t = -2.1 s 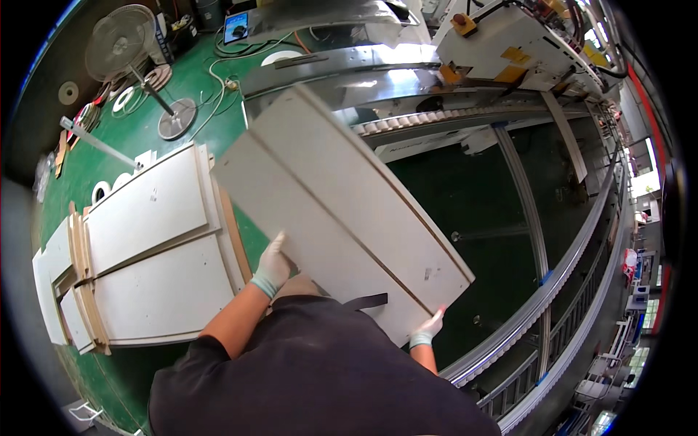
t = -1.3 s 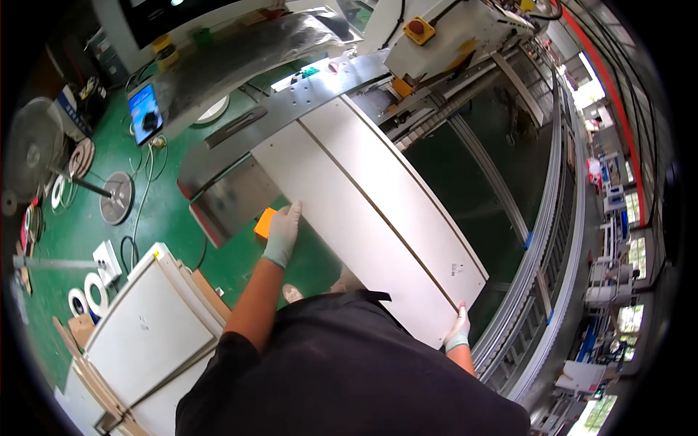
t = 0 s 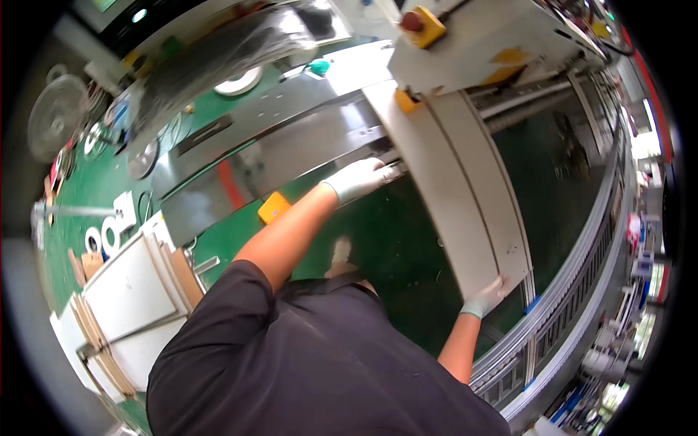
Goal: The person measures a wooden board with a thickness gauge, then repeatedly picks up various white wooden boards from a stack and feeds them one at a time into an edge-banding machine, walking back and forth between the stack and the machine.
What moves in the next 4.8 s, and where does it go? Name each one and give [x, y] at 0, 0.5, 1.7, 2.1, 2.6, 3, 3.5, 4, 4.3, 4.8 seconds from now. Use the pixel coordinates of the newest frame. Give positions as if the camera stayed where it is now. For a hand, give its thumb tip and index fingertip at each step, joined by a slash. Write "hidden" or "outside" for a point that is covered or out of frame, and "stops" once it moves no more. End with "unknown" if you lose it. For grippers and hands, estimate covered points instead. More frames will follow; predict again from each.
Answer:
long white board with dark center groove: [458, 183] [590, 133] stops
large white board with edge groove: [129, 289] [129, 289] [131, 283] [140, 281] [152, 320] [206, 321] [311, 305] [342, 270] [346, 252] [384, 215]
left hand: [398, 174]/[389, 177] [174, 270]/[164, 260] [177, 295]/[184, 286] [176, 326]/[181, 320] [195, 355]/[201, 344] [180, 339]/[186, 326] [279, 336]/[285, 327] [294, 272]/[301, 265] [261, 211]/[271, 211] [309, 186]/[305, 206]
right hand: [499, 280]/[504, 278] [319, 280]/[320, 275] [177, 225]/[179, 207] [174, 242]/[184, 240] [208, 304]/[211, 291] [282, 300]/[281, 291] [440, 349]/[431, 337] [416, 361]/[409, 350] [422, 359]/[414, 349] [456, 341]/[444, 333]

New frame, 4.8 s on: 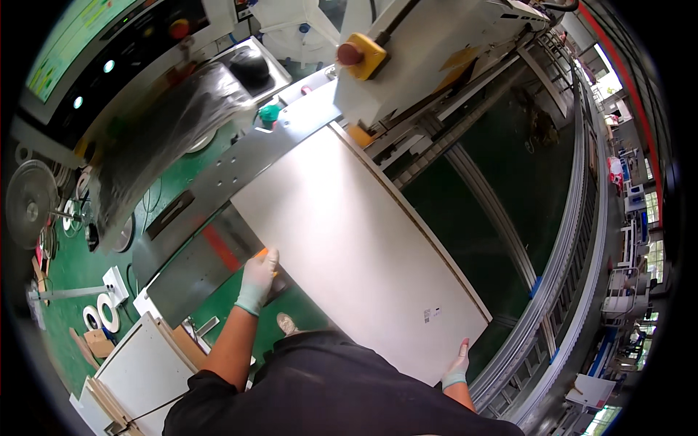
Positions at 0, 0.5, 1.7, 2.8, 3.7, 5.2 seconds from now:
large white board with edge groove: [360, 251] [418, 226] hidden hidden hidden hidden
left hand: [278, 248]/[280, 265] [341, 194]/[349, 205] [247, 426]/[253, 419] [254, 424]/[264, 420] outside outside
right hand: [468, 340]/[455, 336] [501, 302]/[492, 294] [270, 356]/[275, 358] [222, 411]/[221, 406] [206, 397]/[213, 394] outside

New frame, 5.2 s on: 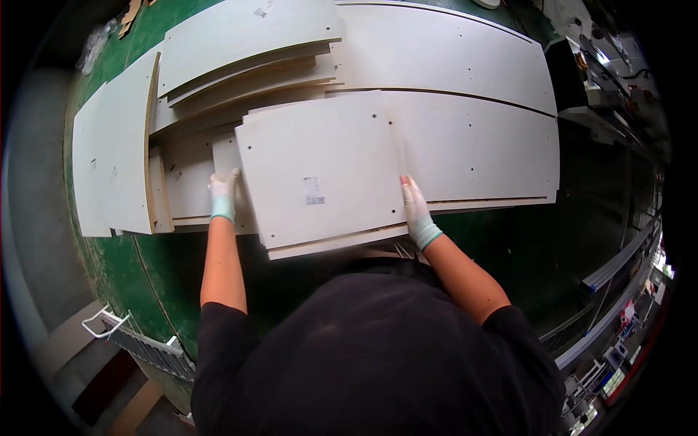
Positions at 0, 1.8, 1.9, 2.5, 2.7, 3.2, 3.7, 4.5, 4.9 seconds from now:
small white grooved board: [318, 169] [623, 187] [627, 178] [635, 121] [642, 117] [652, 121] [649, 128] hidden hidden
small square white board: hidden [598, 176] [594, 172] [568, 134] [596, 134] [596, 134] [596, 134] [562, 168] [585, 172]
left hand: [240, 167]/[220, 170] [553, 186]/[546, 167] [548, 178]/[545, 158] [534, 142]/[524, 144] [554, 98]/[544, 92] [596, 91]/[599, 75] [597, 90]/[598, 74] [533, 188]/[520, 203] [542, 190]/[540, 193]
right hand: [406, 180]/[405, 173] [583, 176]/[575, 174] [595, 173]/[588, 171] [617, 138]/[611, 136] [612, 123]/[610, 124] [622, 130]/[619, 132] [627, 138]/[622, 137] [589, 126]/[582, 127] [569, 146]/[563, 149]

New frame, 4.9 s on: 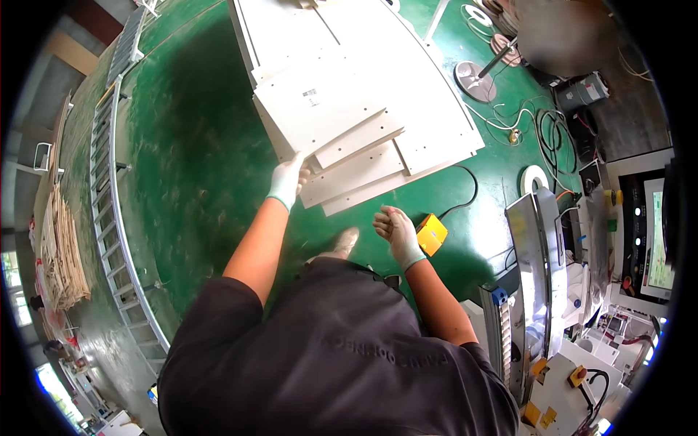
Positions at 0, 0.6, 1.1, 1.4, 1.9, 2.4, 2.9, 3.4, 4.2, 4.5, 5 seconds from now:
small square white board: [316, 104] [361, 176] [532, 311] [529, 341] [537, 358] [521, 379] [523, 400] hidden hidden hidden hidden
white board with corner notch: hidden hidden [383, 120] [383, 120] [383, 120] [383, 120] [346, 125] [328, 120] [334, 108] [354, 152] [508, 256]
left hand: [301, 153]/[301, 165] [318, 209]/[331, 214] [508, 250]/[504, 251] [499, 258]/[520, 244] [485, 250]/[516, 240] [494, 255]/[516, 239] [322, 154]/[301, 149] [327, 170]/[298, 160] [314, 190]/[315, 184] [289, 190]/[303, 192] [408, 233]/[416, 228]
right hand: [392, 210]/[384, 210] [383, 194]/[377, 194] [489, 329]/[494, 323] [490, 343]/[490, 340] [504, 363]/[496, 366] [502, 391]/[502, 385] [500, 328]/[497, 313] [417, 192]/[420, 182] [350, 143]/[351, 155] [369, 193]/[366, 197] [470, 282]/[465, 268]

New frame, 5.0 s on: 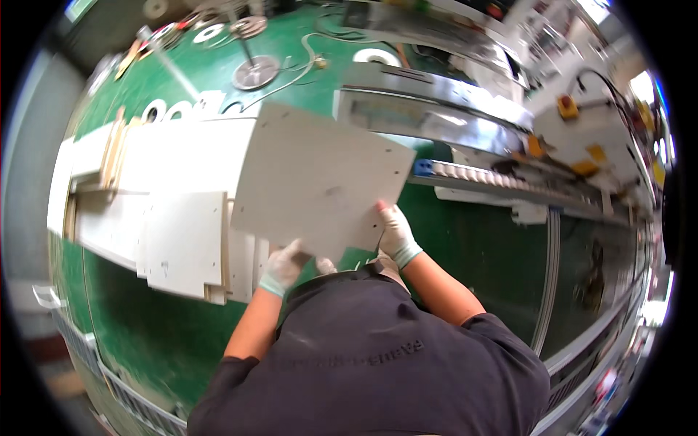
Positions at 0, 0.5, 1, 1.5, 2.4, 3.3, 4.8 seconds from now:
white board with corner notch: [322, 183] [508, 170] [555, 158] [561, 169] [570, 189] hidden hidden
white board with corner notch: [185, 242] [185, 242] hidden hidden [185, 238] [217, 246] [513, 170]
left hand: [302, 239]/[307, 225] [417, 177]/[412, 182] [403, 161]/[409, 131] [398, 161]/[401, 128] [213, 286]/[214, 290] [259, 289]/[271, 281] [390, 158]/[395, 124]
right hand: [384, 202]/[372, 198] [482, 211]/[471, 202] [506, 204]/[496, 195] [543, 220]/[538, 210] [356, 214]/[351, 217] [278, 223]/[273, 223] [516, 208]/[507, 202]

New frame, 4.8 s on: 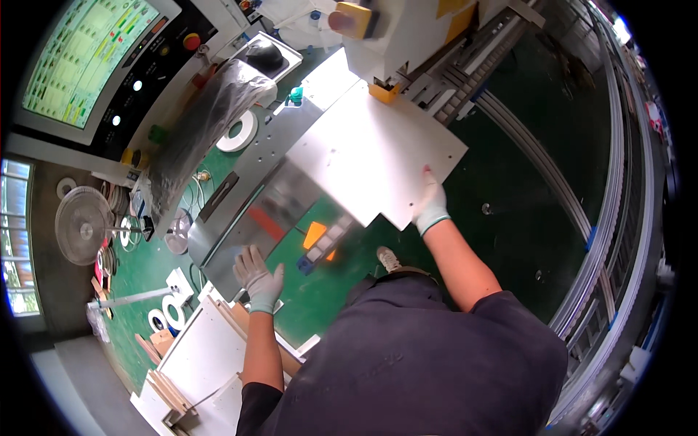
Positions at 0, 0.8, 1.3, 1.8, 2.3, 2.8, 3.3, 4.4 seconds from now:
white board with corner notch: [376, 153] [448, 111] [448, 111] [448, 111] [448, 111] [448, 111] hidden hidden
white board with corner notch: hidden [247, 427] [252, 426] [278, 434] [247, 421] [298, 291] [337, 198] [458, 133]
white board with drilled holes: hidden hidden hidden hidden [240, 418] [240, 418] [240, 418] [256, 404]
left hand: [280, 267]/[252, 246] [276, 394]/[273, 410] [289, 419]/[295, 416] [321, 423]/[320, 415] [298, 413]/[294, 404] [308, 301]/[309, 291] [291, 282]/[297, 284] [283, 414]/[288, 419]
right hand: [424, 167]/[413, 165] [402, 176]/[387, 179] [286, 327]/[293, 328] [307, 349]/[314, 349] [277, 378]/[278, 369] [376, 263]/[367, 258] [382, 206]/[370, 206] [343, 247]/[341, 252]

